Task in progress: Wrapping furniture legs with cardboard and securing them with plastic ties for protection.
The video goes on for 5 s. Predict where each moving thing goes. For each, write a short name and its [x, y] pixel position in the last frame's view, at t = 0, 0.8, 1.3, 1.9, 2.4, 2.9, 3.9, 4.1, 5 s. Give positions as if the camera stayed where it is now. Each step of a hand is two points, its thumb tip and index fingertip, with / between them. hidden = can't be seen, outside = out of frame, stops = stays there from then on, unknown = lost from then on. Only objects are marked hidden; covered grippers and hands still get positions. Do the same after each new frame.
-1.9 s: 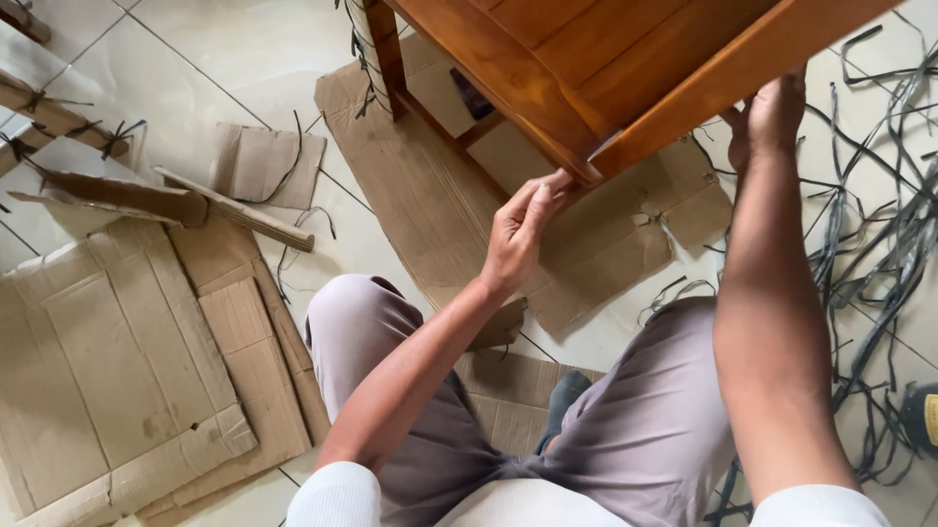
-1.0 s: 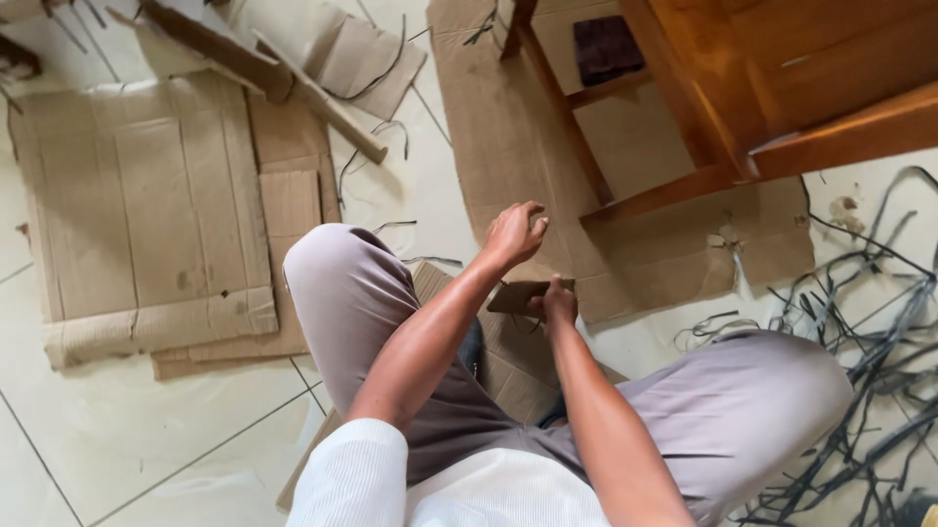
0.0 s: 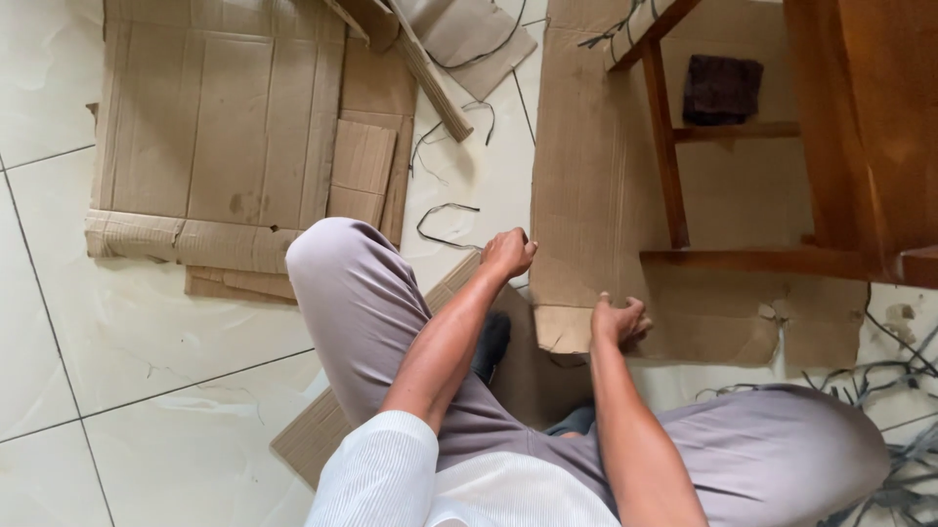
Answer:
wide folded cardboard sleeve: [366, 21] [366, 21] [366, 21] outside [405, 7] [551, 177] [700, 202] [822, 246] [846, 308]
narrow folded cardboard strip: [431, 76] [410, 95] [527, 194] stops
left hand: [532, 243]/[523, 246] [474, 159]/[464, 152] [479, 117]/[459, 119] [368, 67]/[365, 67] [485, 103]/[473, 98] [592, 269]/[582, 260] [691, 242]/[681, 205] [694, 280]/[697, 234] [694, 315]/[718, 263]
right hand: [608, 291]/[625, 298] [509, 310]/[540, 271] [512, 309]/[538, 278] [509, 310]/[543, 282] [514, 306]/[543, 278] [637, 235]/[620, 220] [665, 306]/[652, 293] [697, 302]/[695, 303] [707, 291]/[747, 292]

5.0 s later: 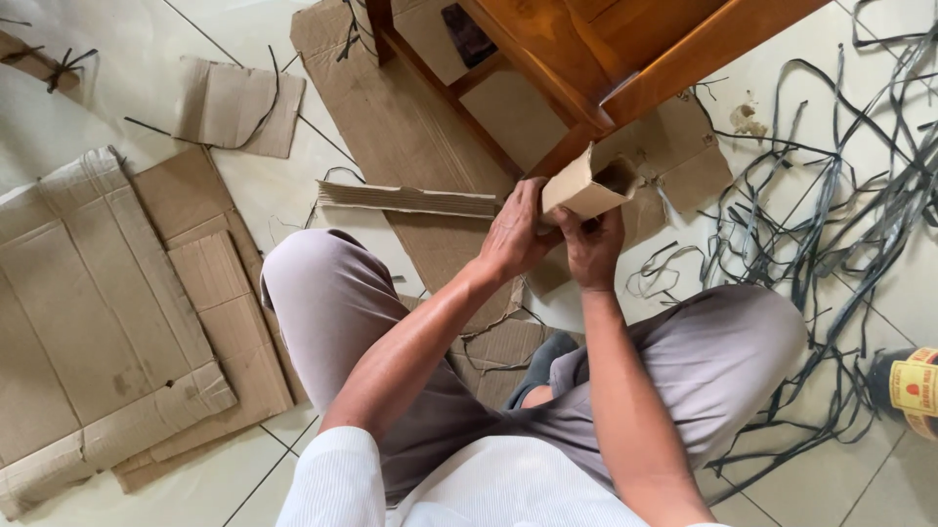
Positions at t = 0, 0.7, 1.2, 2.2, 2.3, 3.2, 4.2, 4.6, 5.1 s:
wide folded cardboard sleeve: [582, 190] [570, 161] [558, 158] [541, 189] [540, 191] [542, 179] [534, 177] stops
narrow folded cardboard strip: [409, 201] [409, 201] [409, 201] [410, 207] [407, 213] [411, 267] [378, 236] stops
frayed black plastic tie: [331, 171] [331, 171] [331, 171] [331, 171] [331, 171] [331, 171] [331, 171] [331, 171] [263, 224]
black plastic tie: [319, 280] [319, 280] [319, 280] [319, 280] [319, 280] hidden [310, 346] [295, 318] [297, 335]
left hand: [561, 234]/[549, 180] [549, 196]/[533, 150] [546, 200]/[533, 152] [463, 256]/[457, 213] [446, 258]/[447, 225] [426, 249]/[427, 245] [350, 273]/[344, 269] [299, 277]/[285, 275] [315, 271]/[309, 276]
right hand: [552, 210]/[582, 191] [556, 184]/[598, 157] [530, 170]/[576, 138] [536, 172]/[575, 131] [538, 173]/[579, 131] [547, 161]/[584, 118] [552, 158]/[567, 123] [557, 158]/[576, 121] [548, 163]/[556, 134]

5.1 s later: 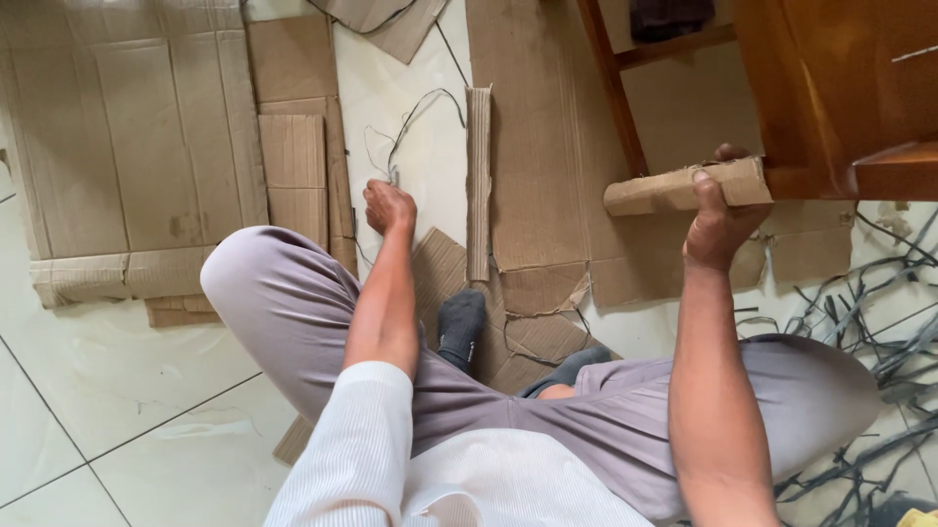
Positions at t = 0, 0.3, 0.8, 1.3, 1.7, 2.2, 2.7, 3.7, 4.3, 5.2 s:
wide folded cardboard sleeve: [684, 189] [686, 186] [686, 184] [686, 184] [686, 184] [686, 184] [686, 184] [718, 168] [721, 173] [750, 179]
frayed black plastic tie: [410, 120] [469, 134] [546, 201] [619, 261] [615, 280] [653, 262] [623, 227] [760, 177] [708, 137] [704, 162]
black plastic tie: [361, 242] [428, 217] [539, 255] [512, 271] [478, 282] hidden hidden [529, 213] stops
left hand: [395, 188]/[387, 189] [469, 152]/[470, 151] [570, 188]/[564, 172] [592, 273]/[592, 267] [537, 273]/[533, 279] [577, 260]/[573, 255] [566, 214]/[568, 207] [701, 198]/[714, 113] [679, 201]/[699, 138] [687, 192]/[699, 163]
right hand: [705, 178]/[730, 151] [706, 174]/[739, 148] [663, 188]/[735, 197] [654, 214]/[640, 216] [715, 227]/[705, 228] [691, 230]/[684, 229] [630, 248]/[627, 252] [747, 187]/[758, 164] [677, 186]/[715, 154] [685, 188]/[722, 155]

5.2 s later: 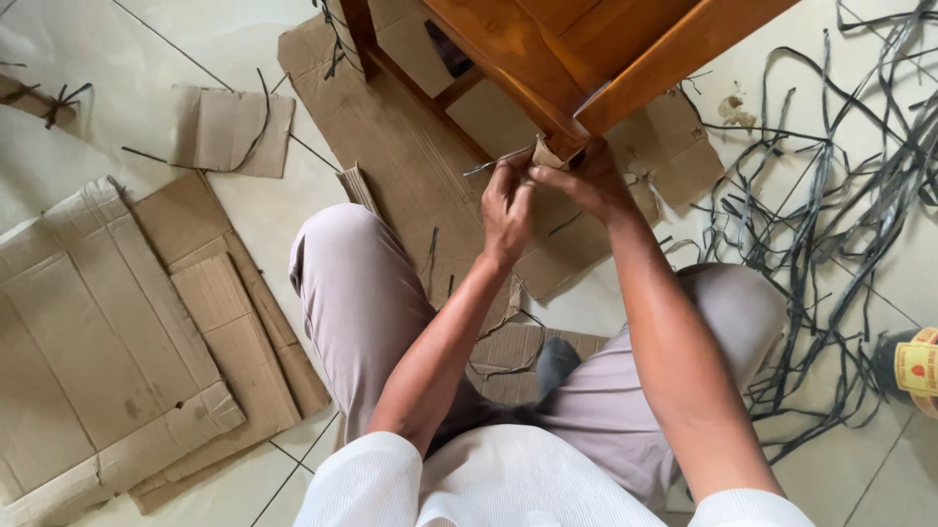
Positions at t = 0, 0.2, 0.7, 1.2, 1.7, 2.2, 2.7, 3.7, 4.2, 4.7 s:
wide folded cardboard sleeve: [547, 154] [543, 152] [548, 155] [556, 130] stops
frayed black plastic tie: [501, 160] [500, 154] [518, 159] [529, 159] [542, 179] [540, 181] [535, 167] [539, 151] stops
left hand: [531, 178]/[529, 151] [520, 156]/[525, 139] [525, 161]/[532, 156] [533, 166]/[531, 162] [546, 188]/[541, 187] [548, 195]/[545, 191] [528, 172]/[530, 168] [506, 153]/[528, 156] [538, 157]/[537, 155] [543, 170]/[539, 153]
right hand: [530, 176]/[547, 135] [532, 175]/[545, 134] [523, 166]/[553, 136] [573, 169]/[570, 169] [549, 171]/[553, 180] [543, 165]/[547, 172] [539, 162]/[543, 169] [547, 160]/[546, 158] [552, 160]/[555, 158] [556, 167]/[550, 159]

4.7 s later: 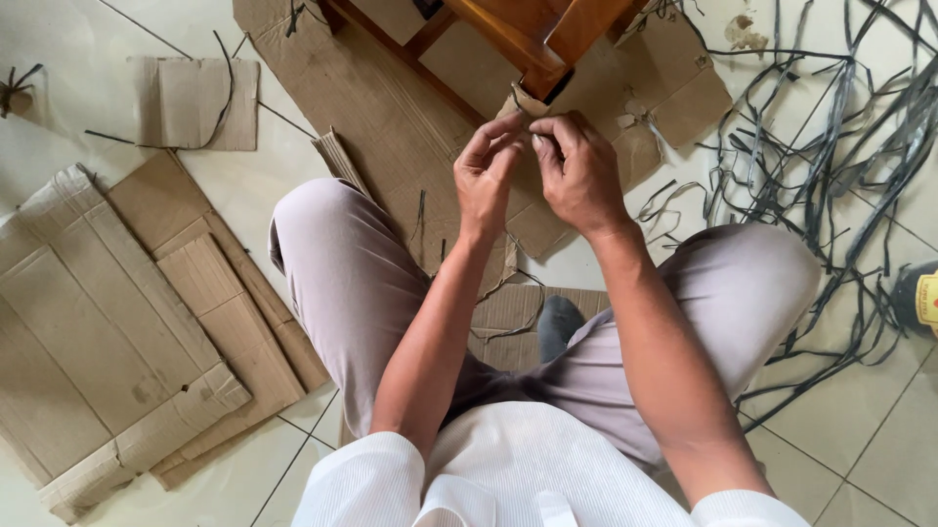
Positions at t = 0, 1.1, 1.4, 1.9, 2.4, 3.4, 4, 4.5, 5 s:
left hand: [526, 141]/[521, 122] [500, 124]/[506, 111] [497, 119]/[500, 119] [516, 145]/[525, 133] [506, 137]/[515, 139] [521, 127]/[531, 115] [522, 131]/[527, 114] [523, 130]/[527, 113] [517, 124]/[519, 109]
right hand: [540, 138]/[532, 130] [552, 113]/[553, 110] [556, 113]/[553, 108] [562, 121]/[558, 110] [537, 129]/[537, 124] [537, 125]/[537, 120] [543, 136]/[544, 119] [543, 136]/[538, 119] [536, 140]/[535, 125]

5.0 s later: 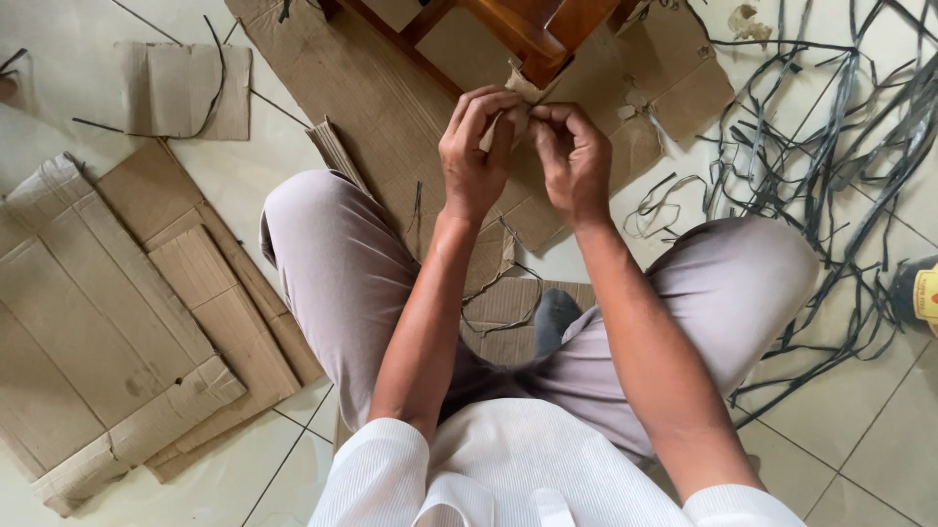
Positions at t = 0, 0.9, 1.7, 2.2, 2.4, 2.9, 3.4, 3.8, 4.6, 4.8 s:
black plastic tie: [418, 211] [418, 211] [418, 211] [424, 212] [425, 212] [428, 213] [467, 156] [481, 155] [541, 167] [538, 162]
left hand: [514, 116]/[516, 101] [511, 108]/[509, 107] [508, 93]/[510, 94] [449, 115]/[453, 114] [430, 163]/[422, 163] [416, 225]/[414, 231] [476, 154]/[474, 150] [474, 146]/[473, 144] [511, 155]/[503, 102] [498, 139]/[504, 110]
right hand: [534, 132]/[532, 116] [528, 131]/[530, 121] [541, 150]/[538, 141] [506, 175]/[509, 172] [503, 188]/[500, 185] [493, 197]/[490, 194] [483, 179]/[475, 168] [517, 158]/[511, 166] [565, 103]/[560, 109] [567, 94]/[564, 96]

